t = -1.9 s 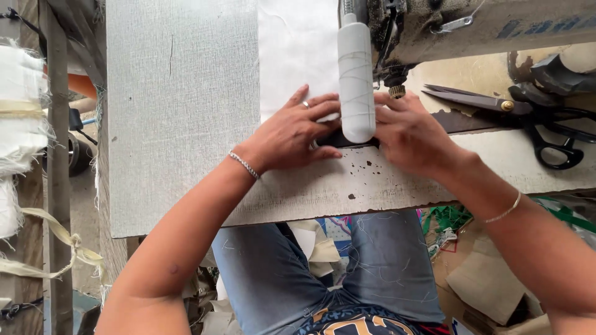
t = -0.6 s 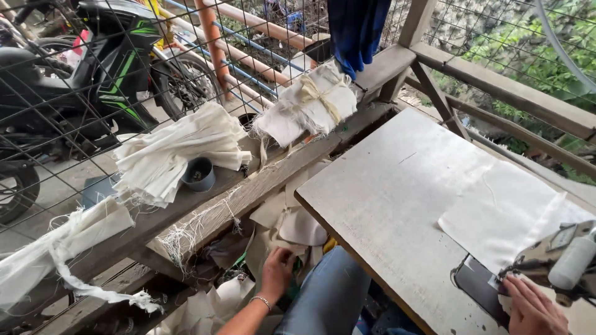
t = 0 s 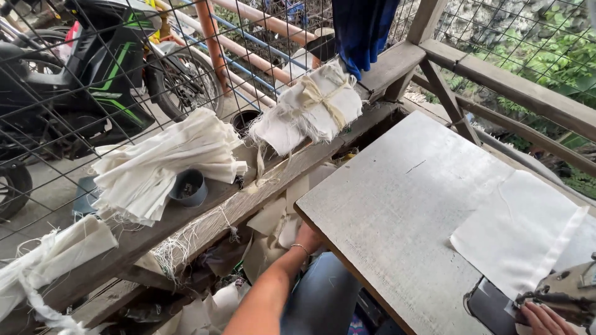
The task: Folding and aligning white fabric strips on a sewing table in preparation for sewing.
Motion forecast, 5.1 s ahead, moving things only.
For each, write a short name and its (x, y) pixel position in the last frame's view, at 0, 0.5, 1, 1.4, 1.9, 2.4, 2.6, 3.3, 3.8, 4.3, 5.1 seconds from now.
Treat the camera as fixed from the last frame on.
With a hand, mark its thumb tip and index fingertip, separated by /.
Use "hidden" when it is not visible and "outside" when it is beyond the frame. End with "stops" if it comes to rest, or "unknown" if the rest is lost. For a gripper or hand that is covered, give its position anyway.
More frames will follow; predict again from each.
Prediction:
white rectangular fabric piece: hidden hidden hidden hidden hidden (234, 249) (238, 286) (321, 309) (429, 177) (409, 232) (408, 233)
left hand: (321, 229)/(322, 217) (318, 221)/(318, 214) (316, 218)/(317, 215) (312, 215)/(314, 214) (310, 207)/(311, 210) (294, 259)/(282, 270) outside/(286, 333) (290, 251)/(292, 248) (380, 121)/(388, 124) (330, 215)/(340, 221) (328, 213)/(328, 212)
right hand: (528, 327)/(522, 303) (525, 334)/(519, 305) (533, 327)/(518, 303) (535, 319)/(521, 300) (534, 320)/(518, 298) (537, 322)/(539, 303) outside/(396, 292) (400, 318)/(397, 320) (508, 183)/(500, 173) (450, 302)/(443, 289) (453, 299)/(444, 282)

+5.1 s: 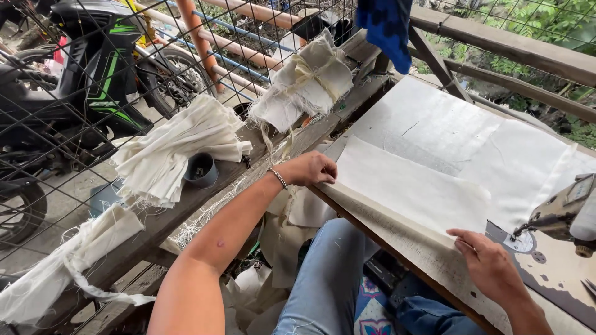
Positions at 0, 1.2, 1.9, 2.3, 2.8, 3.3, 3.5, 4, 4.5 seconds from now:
white rectangular fabric piece: (410, 191) (410, 193) (413, 190) (409, 188) (409, 184) (386, 211) (399, 257) (439, 268) (443, 271)
left hand: (332, 183)/(332, 183) (437, 241)/(428, 237) (441, 240)/(438, 237) (438, 229)/(439, 230) (436, 219)/(434, 222) (435, 244)/(439, 246) (453, 268)/(457, 265) (480, 280)/(498, 266) (490, 287)/(501, 267)
right hand: (458, 245)/(448, 232) (466, 260)/(465, 243) (482, 256)/(480, 252) (487, 247)/(483, 253) (486, 239)/(489, 250) (483, 237)/(496, 253) (494, 246)/(518, 267) (507, 267)/(511, 254) (521, 279)/(574, 282)

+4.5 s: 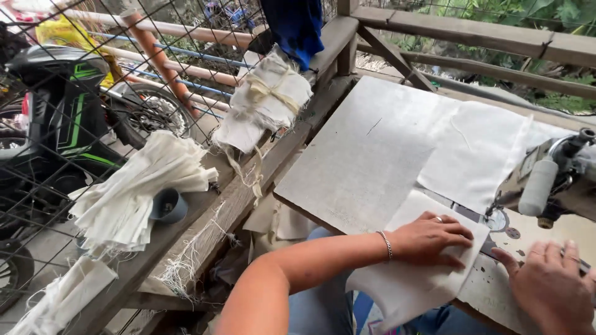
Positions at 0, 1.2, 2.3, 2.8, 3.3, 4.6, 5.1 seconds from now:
white rectangular fabric piece: (419, 261) (416, 262) (423, 259) (421, 257) (419, 257) (433, 259) (429, 261)
left hand: (463, 269)/(472, 247) (463, 260)/(478, 242) (474, 259)/(485, 239) (471, 257)/(481, 240) (474, 246)/(483, 231) (458, 283)/(468, 273) outside
right hand: (493, 255)/(543, 248) (475, 250)/(482, 231) (481, 245)/(483, 225) (479, 245)/(482, 226) (481, 237)/(488, 219) (450, 330)/(455, 329) outside

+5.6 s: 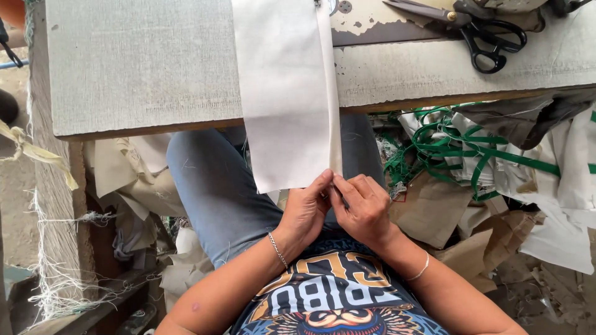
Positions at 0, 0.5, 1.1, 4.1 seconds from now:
white rectangular fabric piece: (287, 88) (287, 92) (285, 90) (291, 102)
left hand: (329, 176)/(334, 175) (314, 197)/(314, 218) (338, 159)/(337, 156) (335, 112)/(338, 74)
right hand: (333, 181)/(331, 179) (342, 157)/(338, 161) (335, 159)/(329, 159) (343, 195)/(331, 184)

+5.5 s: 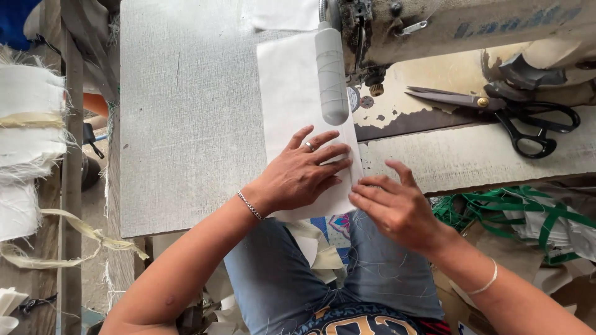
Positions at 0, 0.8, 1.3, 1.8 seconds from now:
white rectangular fabric piece: (303, 126) (300, 107) (294, 68) (290, 48)
left hand: (339, 180)/(352, 164) (337, 192)/(351, 176) (329, 160)/(344, 145) (330, 133)/(339, 103)
right hand: (357, 202)/(352, 200) (365, 182)/(351, 176) (361, 147)/(349, 145) (361, 111)/(367, 120)

